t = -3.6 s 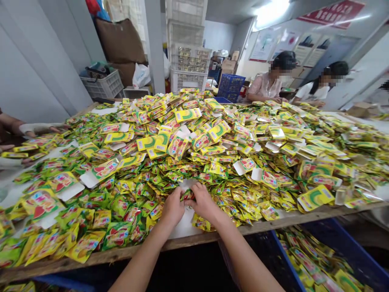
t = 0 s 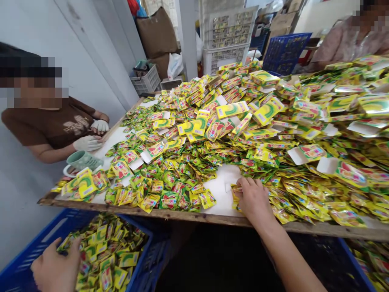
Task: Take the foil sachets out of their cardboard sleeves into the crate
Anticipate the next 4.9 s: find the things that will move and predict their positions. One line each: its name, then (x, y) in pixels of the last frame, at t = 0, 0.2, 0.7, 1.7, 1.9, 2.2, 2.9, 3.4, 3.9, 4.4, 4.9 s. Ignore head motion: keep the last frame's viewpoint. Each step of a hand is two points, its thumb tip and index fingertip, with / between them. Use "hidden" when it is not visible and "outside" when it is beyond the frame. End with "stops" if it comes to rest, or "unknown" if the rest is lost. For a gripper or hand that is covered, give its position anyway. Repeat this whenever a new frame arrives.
yellow cardboard sleeve: (201, 123) (201, 123) (201, 123) (201, 123) (201, 123) (201, 123) (191, 126) (216, 188) (217, 193) (208, 199) (207, 199)
small bunch of foil sachets: (238, 197) (205, 195) (217, 198) (213, 197) (215, 198) (220, 192) (228, 197) (239, 185) (226, 187) hidden hidden
left hand: (77, 232)/(72, 233) (146, 198)/(148, 194) (200, 188)/(200, 186) (213, 187)/(216, 177) (218, 187)/(220, 176) (222, 199)/(224, 172) (199, 137)/(192, 126) (217, 195)/(216, 178) (227, 198)/(223, 188) (205, 191)/(212, 187) (204, 189)/(205, 183)
right hand: (239, 190)/(237, 185) (205, 185)/(200, 183) (221, 198)/(219, 189) (223, 196)/(217, 205) (226, 199)/(219, 207) (224, 196)/(219, 184) (230, 203)/(226, 197) (235, 179)/(235, 178) (228, 189)/(223, 183) (217, 192)/(215, 191) (209, 189)/(207, 187)

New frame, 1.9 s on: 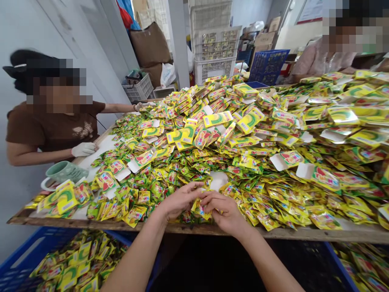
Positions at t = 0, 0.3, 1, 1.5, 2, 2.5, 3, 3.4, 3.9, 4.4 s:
yellow cardboard sleeve: (189, 133) (189, 133) (178, 135) (203, 196) (204, 202) (194, 209) (194, 209) (192, 214) (130, 216) hidden
small bunch of foil sachets: (200, 208) (206, 201) (214, 206) (222, 193) (211, 196) hidden hidden hidden hidden hidden
left hand: (203, 196)/(206, 185) (208, 208)/(210, 180) (186, 146)/(179, 135) (204, 204)/(203, 187) (213, 207)/(208, 197) (189, 202)/(197, 196) (189, 199)/(191, 193) (192, 212)/(193, 210) (123, 201)/(123, 194) (117, 217)/(119, 212)
right hand: (211, 208)/(203, 218) (210, 205)/(204, 192) (216, 211)/(212, 206) (218, 188)/(219, 186) (213, 197)/(208, 192) (201, 202)/(201, 200) (194, 198)/(193, 196) (197, 210)/(190, 207) (231, 168)/(240, 167) (226, 195)/(229, 184)

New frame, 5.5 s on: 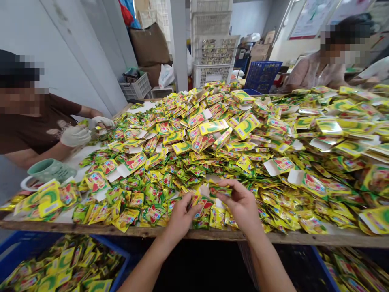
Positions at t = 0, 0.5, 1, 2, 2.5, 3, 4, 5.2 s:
yellow cardboard sleeve: (198, 199) (194, 211) (185, 210) (183, 214) (183, 214) (182, 215) hidden hidden
small bunch of foil sachets: (220, 191) (201, 206) hidden hidden hidden hidden hidden hidden
small bunch of foil sachets: hidden hidden hidden hidden hidden (216, 216) (202, 218) (203, 194)
left hand: (203, 206)/(202, 204) (196, 212)/(198, 211) (194, 217)/(193, 197) (180, 205)/(182, 198) (186, 206)/(186, 203) (183, 218)/(191, 208) unknown
right hand: (219, 194)/(221, 187) (205, 205)/(196, 203) (189, 204)/(187, 209) (187, 204)/(184, 204) (187, 203)/(185, 205) (218, 214)/(217, 207) (205, 219)/(198, 208) (214, 207)/(204, 202)

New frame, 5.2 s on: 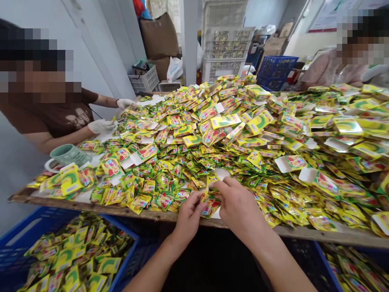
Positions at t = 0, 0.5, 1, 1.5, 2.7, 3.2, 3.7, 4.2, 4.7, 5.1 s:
yellow cardboard sleeve: (208, 204) (206, 198) (198, 208) (207, 205) (206, 204) hidden hidden hidden hidden hidden
small bunch of foil sachets: hidden hidden hidden hidden hidden (254, 158) (196, 177) (198, 185) (216, 191) (214, 197)
left hand: (205, 202)/(207, 195) (212, 202)/(211, 193) (199, 203)/(204, 192) (205, 192)/(207, 188) (205, 206)/(211, 198) unknown
right hand: (223, 196)/(212, 191) (160, 196)/(158, 186) unknown

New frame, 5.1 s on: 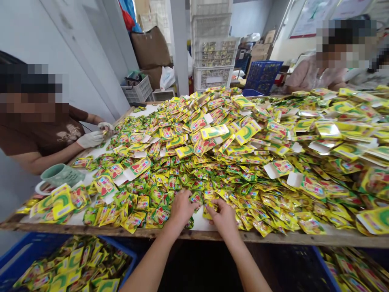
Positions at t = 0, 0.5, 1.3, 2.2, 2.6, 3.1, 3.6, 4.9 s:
yellow cardboard sleeve: hidden hidden (225, 140) (202, 209) (197, 210) (195, 212) (201, 212) hidden
small bunch of foil sachets: (210, 208) (218, 205) (228, 208) (206, 193) hidden hidden hidden hidden
left hand: (197, 204)/(194, 199) (214, 220)/(223, 213) (229, 147)/(228, 144) (206, 210)/(207, 205) (198, 206)/(203, 203) (198, 205)/(201, 200) (200, 213)/(203, 205) (104, 271)/(107, 269)
right hand: (206, 206)/(208, 203) (217, 204)/(213, 200) (230, 207)/(228, 201) (209, 197)/(207, 200) (203, 203)/(200, 205) (200, 203)/(199, 202) (205, 209)/(202, 205) (213, 203)/(208, 198)

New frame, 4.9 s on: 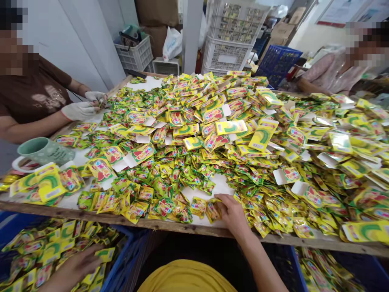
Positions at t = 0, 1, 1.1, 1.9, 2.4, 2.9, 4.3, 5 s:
yellow cardboard sleeve: (193, 143) (193, 143) (194, 140) (210, 196) (207, 200) (205, 205) (205, 212) (207, 213)
small bunch of foil sachets: (213, 210) (220, 191) (220, 194) (223, 188) (214, 196) hidden hidden hidden
left hand: (106, 257)/(108, 252) (206, 157)/(209, 153) (200, 149)/(205, 141) (208, 196)/(209, 193) (212, 203)/(209, 204) (211, 208)/(208, 205) (202, 205)/(205, 200) (205, 215)/(209, 208)
right hand: (220, 201)/(214, 196) (219, 191)/(217, 189) (219, 194)/(216, 193) (223, 188)/(217, 187) (218, 199)/(207, 195) (212, 203)/(205, 201) (211, 203)/(206, 200) (211, 214)/(210, 207)

